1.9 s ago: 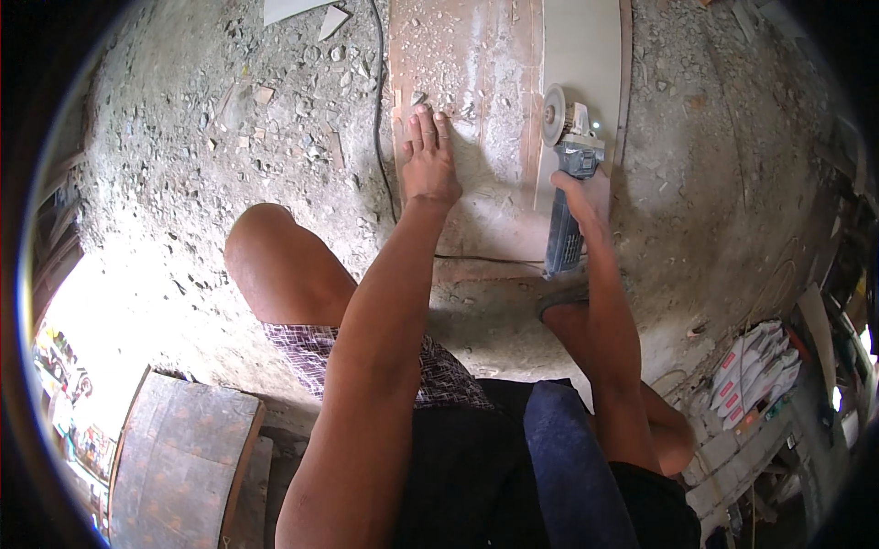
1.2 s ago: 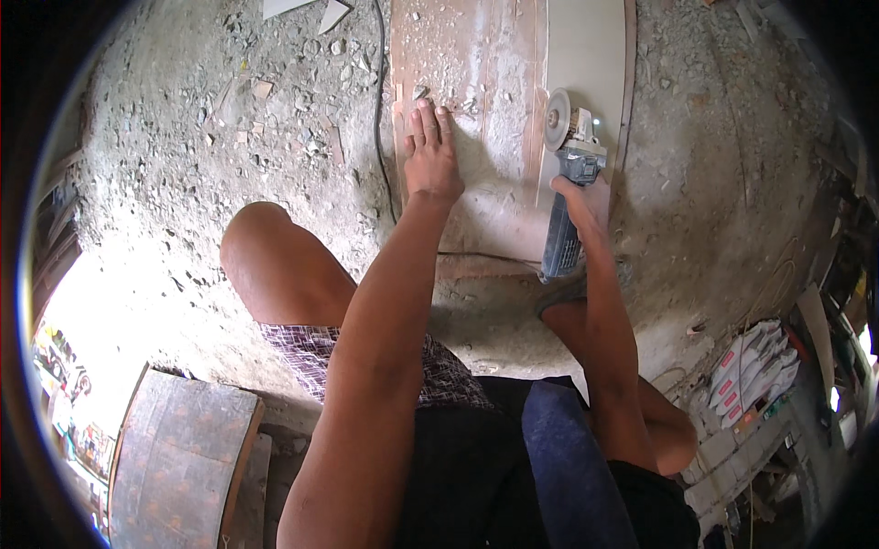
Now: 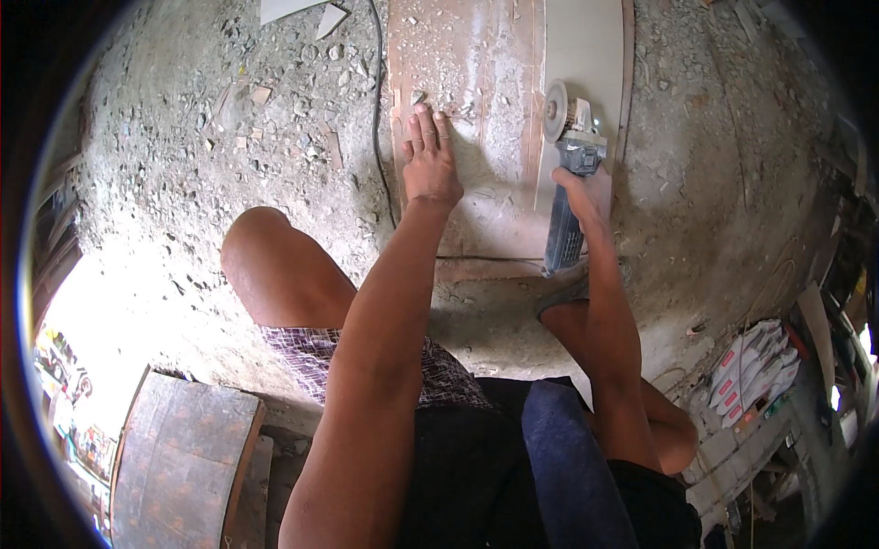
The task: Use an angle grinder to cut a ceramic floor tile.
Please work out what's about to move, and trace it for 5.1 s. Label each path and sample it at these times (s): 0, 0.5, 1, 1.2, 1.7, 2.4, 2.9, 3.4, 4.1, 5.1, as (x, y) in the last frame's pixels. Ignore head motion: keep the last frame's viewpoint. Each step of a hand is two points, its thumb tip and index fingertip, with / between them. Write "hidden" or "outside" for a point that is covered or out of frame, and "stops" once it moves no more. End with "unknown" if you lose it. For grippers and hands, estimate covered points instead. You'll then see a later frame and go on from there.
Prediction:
blue-grey angle grinder: (574, 173) (579, 160) (580, 160) (583, 162) (583, 153) (586, 147) (587, 144) (589, 144) (588, 135) (591, 120)
left hand: (442, 168)/(436, 113) (444, 170)/(437, 114) (447, 169)/(437, 115) (451, 182)/(440, 116) stops
right hand: (557, 173)/(569, 161) (563, 160)/(571, 151) (564, 158)/(573, 148) (566, 161)/(573, 153) (568, 150)/(576, 143) (567, 146)/(576, 137) (569, 143)/(578, 134) (572, 142)/(580, 133) (571, 133)/(578, 126) (574, 116)/(581, 114)

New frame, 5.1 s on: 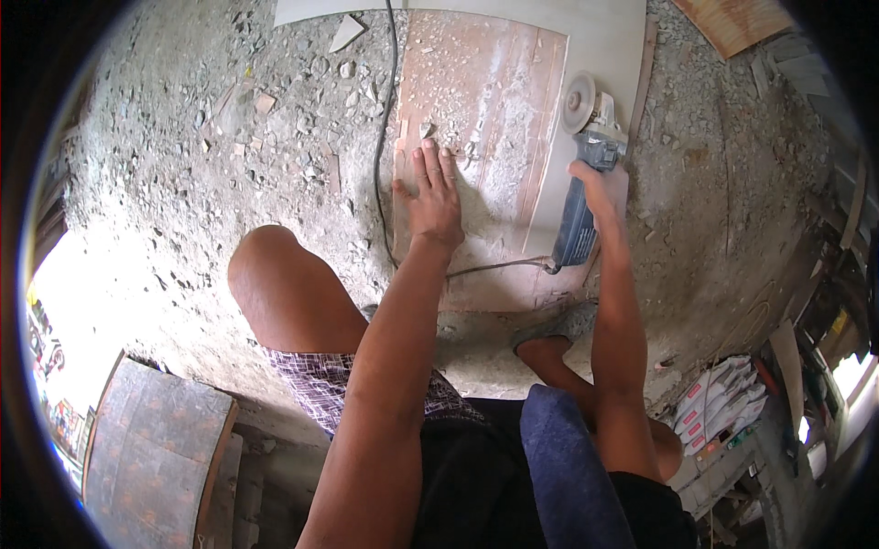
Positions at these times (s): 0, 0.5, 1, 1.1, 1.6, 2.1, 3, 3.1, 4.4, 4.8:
blue-grey angle grinder: (589, 169) (589, 169) (592, 155) (591, 158) (595, 146) (595, 137) (598, 127) (599, 120) (603, 105) (603, 109)
right hand: (573, 164)/(581, 161) (573, 166)/(581, 159) (574, 154)/(583, 148) (574, 155)/(583, 148) (577, 144)/(586, 139) (578, 134)/(586, 132) (580, 123)/(587, 122) (583, 120)/(589, 115) (585, 103)/(591, 101) (583, 106)/(590, 104)

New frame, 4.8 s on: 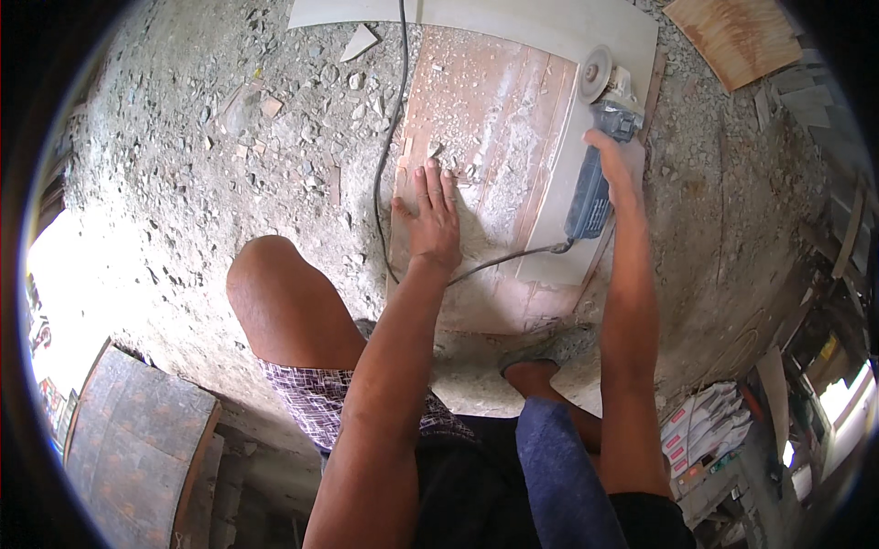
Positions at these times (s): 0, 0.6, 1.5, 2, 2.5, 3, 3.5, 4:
blue-grey angle grinder: (607, 139) (607, 140) (599, 170) (594, 182) (600, 156) (605, 146) stops
right hand: (588, 135)/(594, 132) (589, 138)/(596, 134) (581, 167)/(590, 160) (577, 180)/(586, 170) (582, 155)/(590, 151) (585, 143)/(591, 140) stops

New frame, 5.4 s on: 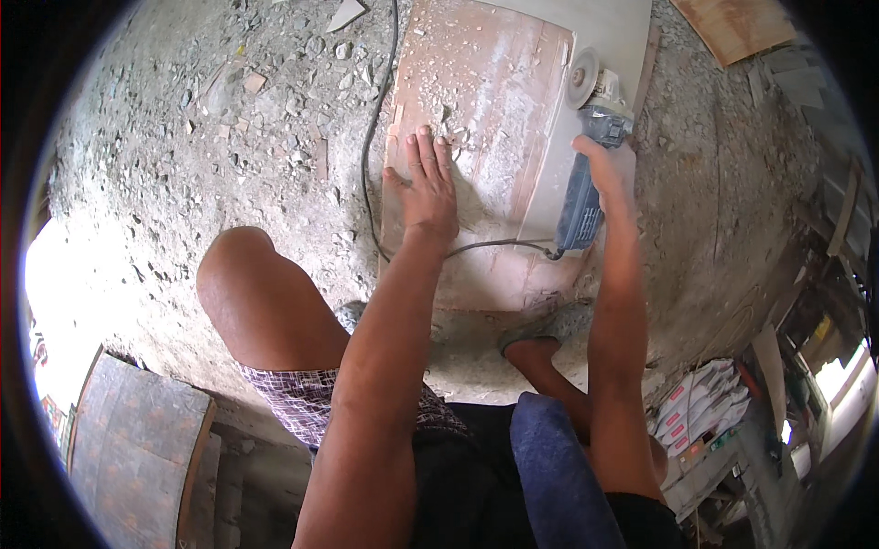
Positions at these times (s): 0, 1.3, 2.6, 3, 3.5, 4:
blue-grey angle grinder: (596, 145) (599, 141) (597, 147) (595, 160) stops
right hand: (578, 141)/(586, 135) (579, 137)/(586, 134) (577, 145)/(582, 144) (576, 155)/(583, 151) (574, 155)/(580, 153) (572, 163)/(580, 156)

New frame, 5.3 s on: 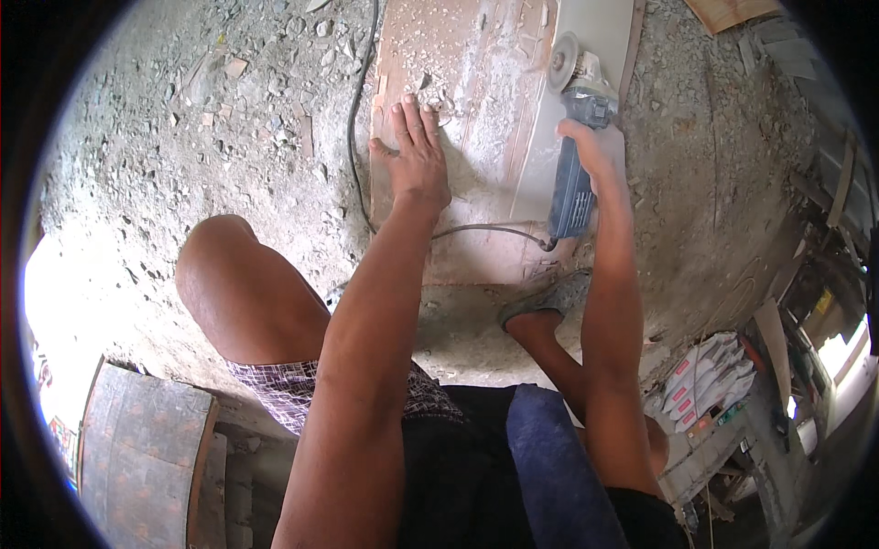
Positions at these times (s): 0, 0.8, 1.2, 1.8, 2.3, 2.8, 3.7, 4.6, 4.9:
blue-grey angle grinder: (581, 130) (581, 143) (576, 151) (571, 157) (578, 153) (573, 160) (602, 193) (787, 205) (768, 195)
black power cord: (350, 133) (350, 133) (350, 133) (350, 133) (350, 133) (350, 133) (350, 133) (482, 108) outside
left hand: (431, 169)/(422, 111) (433, 170)/(422, 111) (431, 172)/(421, 110) (430, 170)/(421, 109) (430, 172)/(421, 109) (432, 172)/(422, 109) (431, 179)/(417, 105) (408, 114)/(449, 110) outside
right hand: (561, 128)/(568, 125) (561, 141)/(567, 138) (556, 149)/(567, 141) (551, 156)/(561, 148) (560, 151)/(567, 146) (555, 157)/(563, 152) (600, 175)/(598, 170) (810, 202)/(798, 182) (775, 176)/(781, 159)

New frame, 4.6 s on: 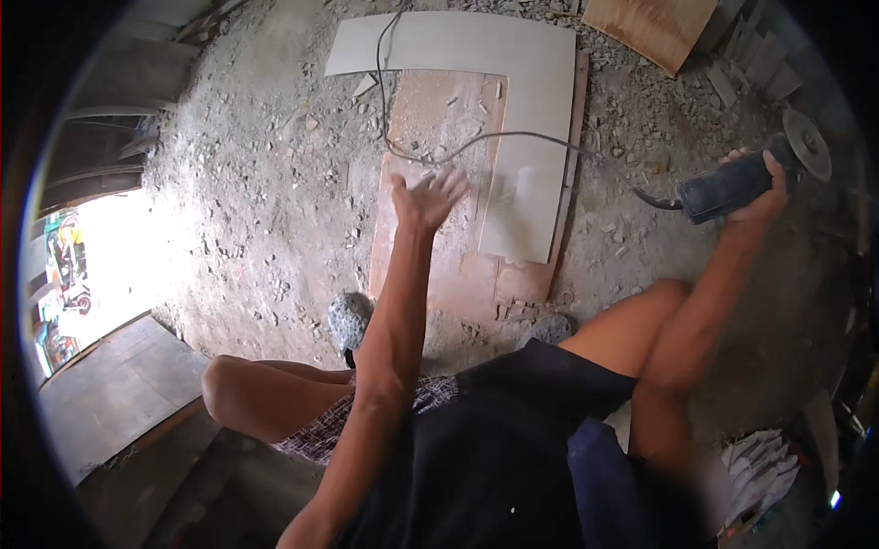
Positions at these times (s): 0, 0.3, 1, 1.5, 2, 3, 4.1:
blue-grey angle grinder: (749, 176) (736, 185) (727, 161) (719, 160) (711, 154) (693, 137) (696, 146)
L-shaped cream ceramic tile: (537, 115) (537, 115) (520, 109) (529, 109) (527, 107) (294, 61) hidden
black power cord: (437, 161) (473, 28) (657, 119) stops
left hand: (395, 170)/(435, 173) (462, 33)/(459, 29) (497, 247)/(502, 250) (509, 229)/(520, 232) (475, 230)/(465, 220) unknown
right hand: (769, 154)/(751, 145) (731, 157)/(735, 137) (739, 134)/(731, 128) (732, 136)/(725, 135) (723, 128)/(719, 128) (706, 116)/(712, 117) (708, 123)/(710, 122)

